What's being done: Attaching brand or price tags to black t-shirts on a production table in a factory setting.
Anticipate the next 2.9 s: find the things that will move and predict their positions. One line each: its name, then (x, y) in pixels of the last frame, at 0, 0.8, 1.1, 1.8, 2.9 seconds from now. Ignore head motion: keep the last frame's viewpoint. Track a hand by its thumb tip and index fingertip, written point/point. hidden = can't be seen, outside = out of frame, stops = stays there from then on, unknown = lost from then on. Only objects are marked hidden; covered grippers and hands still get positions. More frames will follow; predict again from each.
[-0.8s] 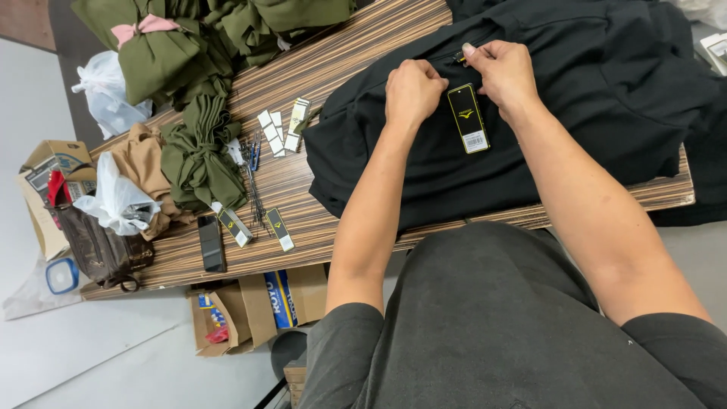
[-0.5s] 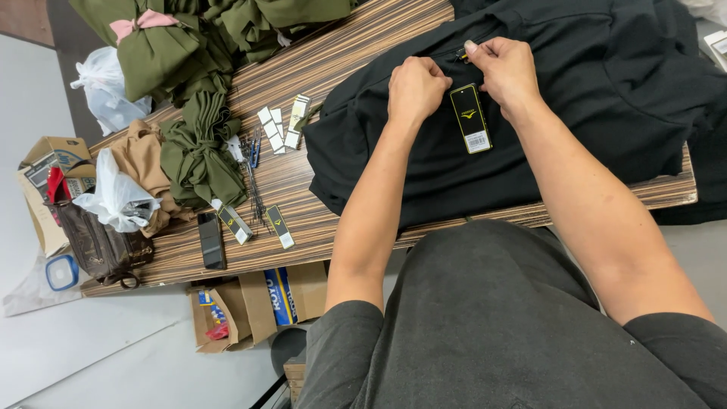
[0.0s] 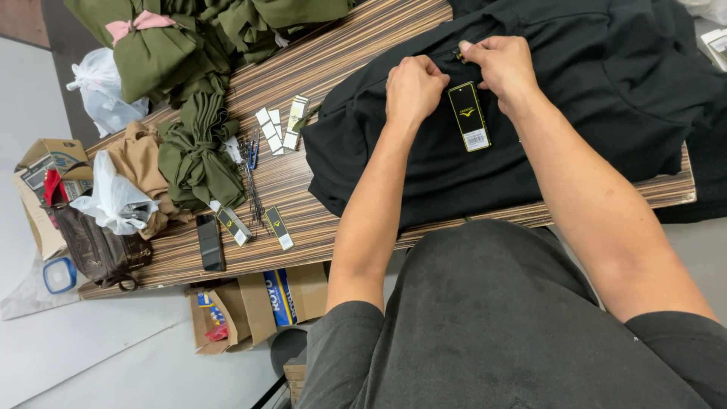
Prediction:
left hand: (443, 77)/(439, 85) (454, 71)/(447, 77) (465, 71)/(453, 65) (479, 54)/(475, 50) (481, 40)/(482, 47)
right hand: (460, 42)/(463, 60) (457, 52)/(475, 67) (457, 57)/(473, 67) (462, 63)/(464, 58) (478, 51)/(470, 51)

